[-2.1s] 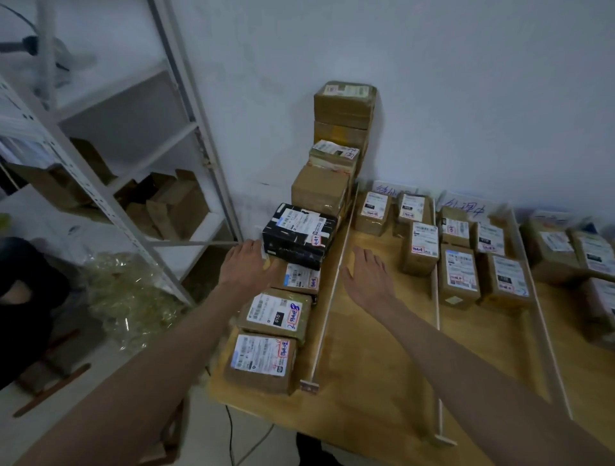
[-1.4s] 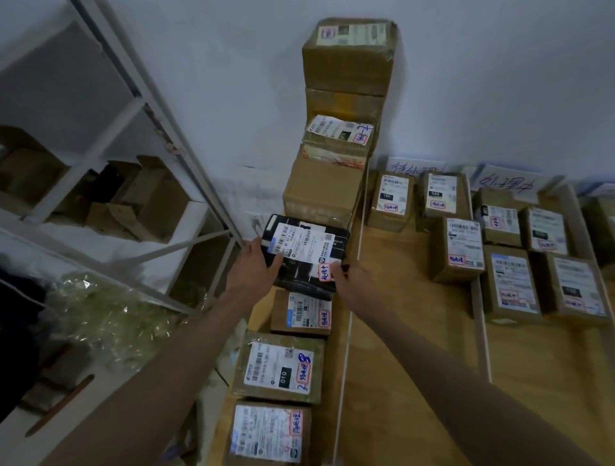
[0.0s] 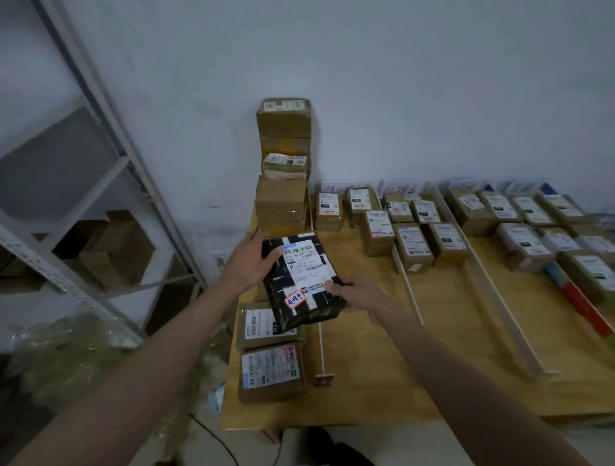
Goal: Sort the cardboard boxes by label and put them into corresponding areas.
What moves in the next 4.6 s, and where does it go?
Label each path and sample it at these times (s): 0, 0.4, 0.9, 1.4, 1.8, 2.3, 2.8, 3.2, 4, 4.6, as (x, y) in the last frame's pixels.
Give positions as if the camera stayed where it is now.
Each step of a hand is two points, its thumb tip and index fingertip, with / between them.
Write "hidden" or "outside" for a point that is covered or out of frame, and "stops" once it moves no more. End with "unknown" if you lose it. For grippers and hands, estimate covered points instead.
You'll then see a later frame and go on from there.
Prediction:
black box with white label: (301, 280) (386, 302) (470, 301) (455, 297) (439, 288) (437, 284) (441, 279) stops
brown cardboard box with white label: (282, 200) (282, 200) (282, 200) (282, 200) (282, 200) (282, 200) (282, 200) (282, 200) (281, 194) (305, 221)
left hand: (281, 246)/(272, 235) (347, 289)/(334, 270) (412, 299)/(395, 282) (423, 306)/(402, 291) (412, 300)/(392, 287) (414, 284)/(395, 271) (344, 256)/(324, 245) (273, 227)/(259, 219) (267, 192)/(258, 200) (294, 231)/(282, 204)
right hand: (324, 284)/(327, 288) (411, 316)/(415, 324) (500, 313)/(496, 321) (480, 305)/(477, 312) (462, 293)/(457, 300) (462, 282)/(466, 281) (403, 245)/(400, 230) (341, 223)/(345, 214) (296, 189)/(298, 204) (333, 210)/(329, 233)

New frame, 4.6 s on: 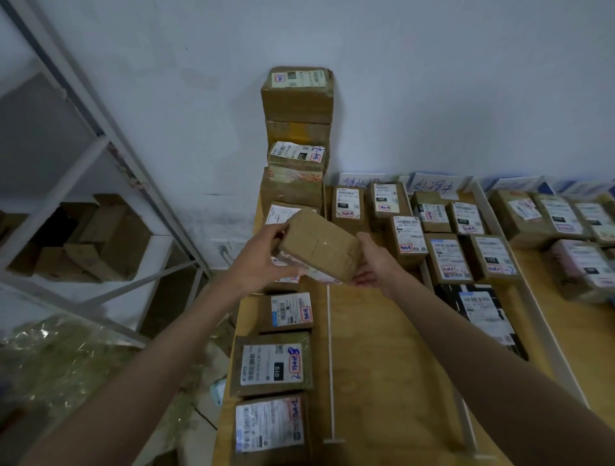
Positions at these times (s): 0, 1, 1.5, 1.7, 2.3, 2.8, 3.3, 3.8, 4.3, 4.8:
brown cardboard box with white label: (319, 247) (347, 276) (417, 291) (466, 308) (578, 331) (540, 315) (518, 312) stops
left hand: (305, 269)/(290, 226) (344, 253)/(324, 261) (366, 272)/(347, 259) (407, 291)/(385, 277) (513, 332)/(484, 321) (505, 325)/(476, 311) (498, 327)/(475, 315) (501, 330)/(468, 317) (416, 321)/(388, 302) (305, 333)/(285, 316)
right hand: (358, 235)/(350, 262) (364, 284)/(374, 295) (434, 298)/(432, 315) (491, 317)/(481, 337) (611, 340)/(596, 360) (570, 314)/(562, 338) (540, 312)/(546, 330) (550, 327)/(553, 332) (494, 290)/(495, 276) (394, 312)/(401, 294)

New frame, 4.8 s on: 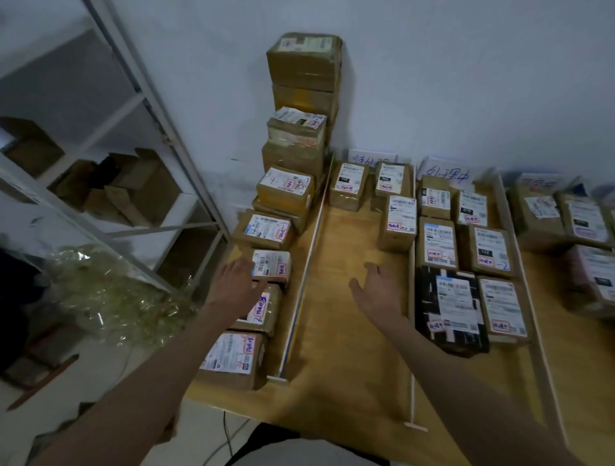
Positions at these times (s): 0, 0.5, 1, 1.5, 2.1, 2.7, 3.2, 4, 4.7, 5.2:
small cardboard box with black and white end: (268, 265) (268, 265) (267, 260) (284, 249) (342, 263) (346, 235) (342, 220) stops
cardboard box with large blue-cornered label: (232, 356) (232, 356) (232, 356) (232, 356) (232, 356) (232, 356) (232, 356) (232, 356) (213, 360) (197, 365)
left hand: (264, 277)/(253, 262) (240, 266)/(233, 263) (248, 260)/(242, 256) (265, 236)/(266, 221) (299, 236)/(295, 226) (301, 242)/(295, 233) (293, 244)/(286, 236) (204, 319)/(201, 304) (188, 376)/(185, 344) (186, 372)/(165, 373)
right hand: (354, 276)/(368, 263) (284, 273)/(296, 267) (285, 255)/(297, 243) (296, 253)/(303, 253) (351, 267)/(354, 275) (353, 236)/(355, 247) (348, 226)/(361, 232) (279, 322)/(294, 301) (233, 368)/(240, 351) (221, 396)/(215, 376)

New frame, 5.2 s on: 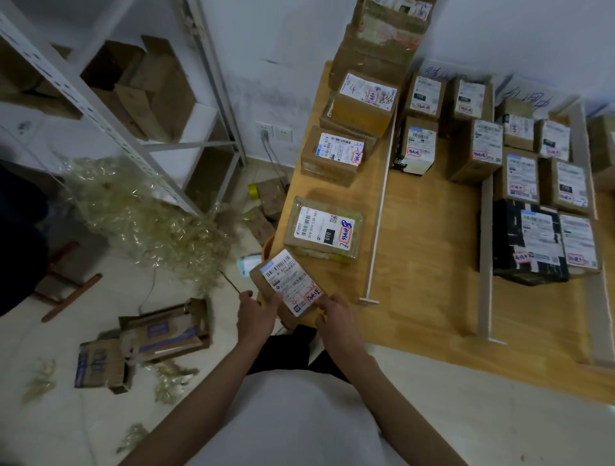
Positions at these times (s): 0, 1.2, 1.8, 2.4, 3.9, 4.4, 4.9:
cardboard box with large blue-cornered label: (289, 286) (408, 294) (468, 231) (477, 197) (471, 197) stops
left hand: (280, 293)/(252, 293) (415, 311)/(382, 296) (476, 238)/(443, 227) (481, 203)/(458, 197) (335, 266)/(319, 247) (313, 234)/(297, 208) (296, 222)/(306, 191)
right hand: (322, 314)/(311, 296) (492, 321)/(495, 302) (553, 259)/(562, 242) (552, 235)/(557, 223) (440, 285)/(448, 264) (378, 242)/(385, 229) (330, 240)/(343, 233)

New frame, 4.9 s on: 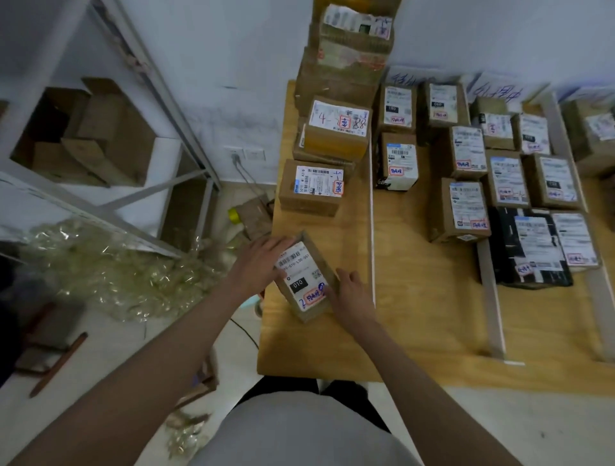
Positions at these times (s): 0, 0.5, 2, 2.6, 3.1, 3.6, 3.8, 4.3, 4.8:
tape-wrapped cardboard box marked 8: (304, 276) (306, 265) (402, 223) (401, 213) stops
taped cardboard box labeled 070: (355, 35) (355, 35) (355, 35) (355, 35) (355, 35) (356, 33) (357, 32) (358, 48) (351, 152)
left hand: (285, 272)/(290, 235) (273, 241)/(268, 222) (348, 234)/(333, 222) (343, 226)/(325, 216) (321, 124)/(308, 108) (339, 13)/(313, 16) (347, 24)/(331, 31) (334, 30)/(320, 36) (320, 117)/(320, 115)
right hand: (325, 286)/(337, 273) (326, 281)/(336, 292) (420, 238)/(421, 246) (428, 226)/(430, 229) (414, 116)/(422, 109) (395, 18)/(393, 40) (388, 31)/(385, 40) (399, 54)/(405, 54) (395, 150)/(402, 152)

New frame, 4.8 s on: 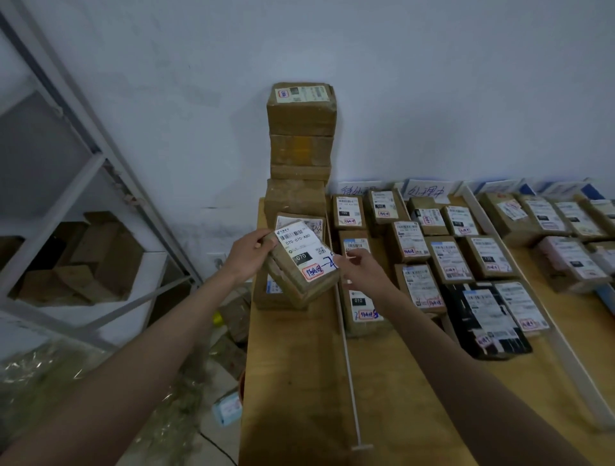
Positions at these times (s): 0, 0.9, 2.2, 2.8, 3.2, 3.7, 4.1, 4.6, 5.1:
taped cardboard box labeled 070: (302, 259) (377, 300) (433, 348) (440, 349) (433, 350) stops
yellow-taped cardboard box marked 4: (309, 223) (309, 223) (309, 223) (309, 223) (309, 223) (309, 223) (309, 223) (309, 223) (300, 233)
left hand: (275, 235)/(277, 232) (333, 284)/(327, 274) (394, 350)/(380, 334) (392, 363)/(379, 345) (393, 360)/(375, 344) (335, 340)/(317, 321) (290, 301)/(276, 284) (277, 230)/(264, 225) (286, 231)/(276, 240)
right hand: (336, 254)/(344, 254) (404, 309)/(400, 314) (453, 357)/(452, 360) (445, 382)/(455, 357) (450, 365)/(457, 343) (415, 324)/(419, 299) (365, 285)/(373, 263) (326, 238)/(333, 231) (318, 234)/(322, 232)

